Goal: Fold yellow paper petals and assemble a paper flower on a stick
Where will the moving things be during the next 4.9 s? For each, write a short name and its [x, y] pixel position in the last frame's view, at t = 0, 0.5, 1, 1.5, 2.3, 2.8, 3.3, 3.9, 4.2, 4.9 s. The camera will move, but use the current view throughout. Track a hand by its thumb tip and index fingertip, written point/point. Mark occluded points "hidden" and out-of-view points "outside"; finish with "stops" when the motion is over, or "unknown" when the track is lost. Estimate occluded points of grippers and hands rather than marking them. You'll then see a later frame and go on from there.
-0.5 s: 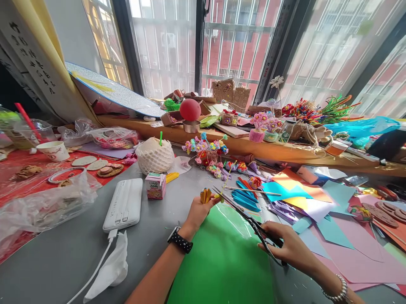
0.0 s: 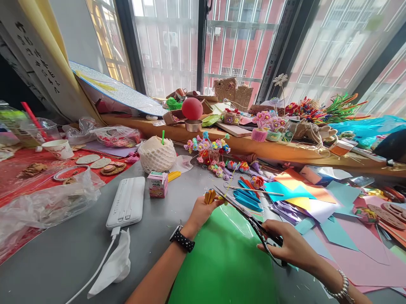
black-handled scissors: [252, 222] [253, 224] [249, 226] [248, 226] [244, 220] [254, 222] [272, 247] stops
bundle of folded paper petals: [209, 198] [211, 198] [211, 198] [210, 198] [210, 198] [204, 193] [211, 197] [227, 195] [220, 199] [221, 199]
small yellow yarn ball: [221, 198] [222, 199] [222, 200] [221, 200] [221, 200] [218, 196] [223, 200] [229, 190] [231, 186] [197, 176]
left hand: [225, 201]/[223, 201] [226, 201]/[223, 202] [226, 202]/[222, 203] [224, 202]/[222, 204] [225, 201]/[221, 203] [221, 195]/[217, 196] [226, 202]/[222, 203] [223, 192]/[221, 194] [220, 193]/[214, 195] [217, 193]/[215, 194]
right hand: [259, 244]/[268, 242] [257, 247]/[269, 246] [259, 250]/[267, 247] [256, 251]/[265, 248] [256, 241]/[259, 242] [267, 242]/[271, 241] [238, 218]/[236, 203] [233, 198]/[231, 192] [234, 188]/[231, 185] [221, 179]/[217, 182]

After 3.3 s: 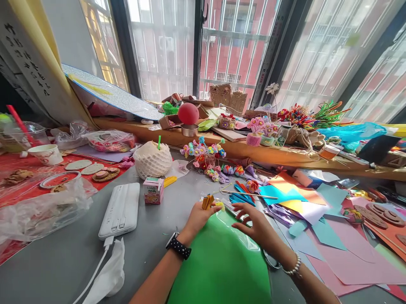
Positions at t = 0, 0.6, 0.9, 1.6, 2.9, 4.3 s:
bundle of folded paper petals: [207, 203] [224, 200] [217, 205] [217, 204] [218, 203] [220, 191]
small yellow yarn ball: [219, 205] [225, 195] [227, 191] [194, 182] stops
left hand: [222, 208]/[218, 209] [220, 198]/[217, 200] [217, 199]/[211, 200] [214, 198]/[211, 199] [233, 222]/[217, 233] [220, 197]/[217, 201]
right hand: [234, 224]/[232, 208] [229, 203]/[227, 197] [231, 193]/[228, 190] [218, 185]/[214, 188] [219, 205]/[220, 206] [242, 219]/[243, 216]

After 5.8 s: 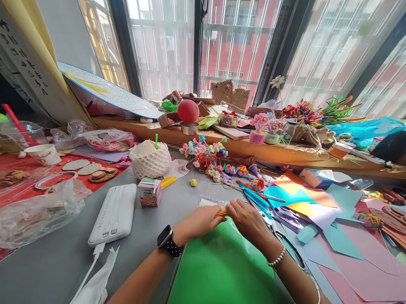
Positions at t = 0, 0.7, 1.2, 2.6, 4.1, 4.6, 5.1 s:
bundle of folded paper petals: [222, 214] [226, 212] [236, 211] [200, 175] [204, 178] [205, 179] [200, 176]
left hand: [225, 218]/[221, 222] [226, 215]/[222, 218] [232, 216]/[226, 225] [203, 182]/[201, 192] [206, 183]/[203, 195] [207, 185]/[204, 196] [204, 182]/[202, 194]
right hand: [232, 212]/[230, 215] [231, 211]/[232, 214] [238, 218]/[235, 206] [225, 197]/[224, 195] unknown

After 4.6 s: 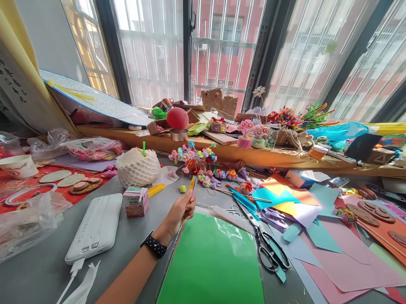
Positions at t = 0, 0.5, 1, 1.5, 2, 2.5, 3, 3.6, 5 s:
bundle of folded paper petals: [192, 185] [188, 182] [195, 185] [203, 190] [204, 191] [206, 192] [206, 198] [207, 198] [205, 194]
piece of yellow string: hidden hidden [223, 184] [203, 201] [204, 200] [203, 201] hidden hidden [204, 202]
left hand: [194, 190]/[191, 202] [191, 188]/[189, 200] [197, 193]/[195, 204] [203, 199]/[200, 212] [204, 201]/[201, 211] [202, 200]/[202, 212] [203, 198]/[201, 215] [204, 200]/[202, 218] [202, 197]/[204, 212]

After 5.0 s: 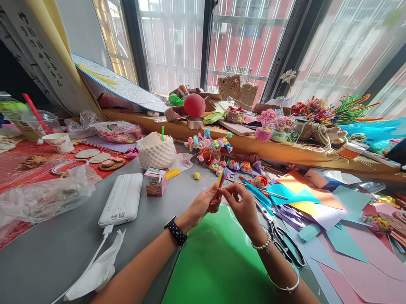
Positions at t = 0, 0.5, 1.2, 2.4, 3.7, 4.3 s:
bundle of folded paper petals: [220, 182] [227, 189] [240, 213] [225, 184] stops
left hand: [218, 184]/[219, 198] [224, 191]/[221, 207] [235, 215]/[228, 226] [221, 188]/[220, 201] [220, 186]/[218, 195] [221, 186]/[217, 196]
right hand: [222, 190]/[224, 196] [226, 198]/[228, 200] [233, 202]/[235, 206] [228, 187]/[229, 194] [220, 192]/[226, 199] [225, 198]/[225, 202]

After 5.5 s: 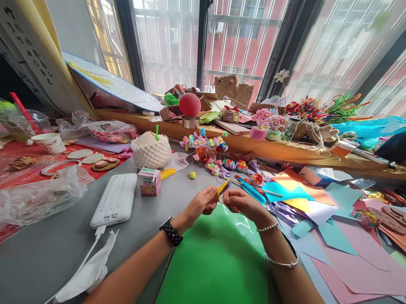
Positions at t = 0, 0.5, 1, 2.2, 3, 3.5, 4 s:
bundle of folded paper petals: [223, 187] [234, 208] [235, 212] [225, 199] [211, 195] [209, 197] [207, 199]
left hand: [218, 188]/[218, 199] [229, 208]/[223, 214] [230, 217]/[226, 212] [221, 202]/[214, 202] [219, 195]/[220, 193] [213, 191]/[215, 193] [215, 192]/[214, 197]
right hand: [225, 200]/[228, 205] [229, 211]/[229, 210] [228, 208]/[228, 211] [221, 199]/[221, 202] [220, 194]/[218, 198] [220, 196]/[216, 198] [219, 197]/[214, 199]

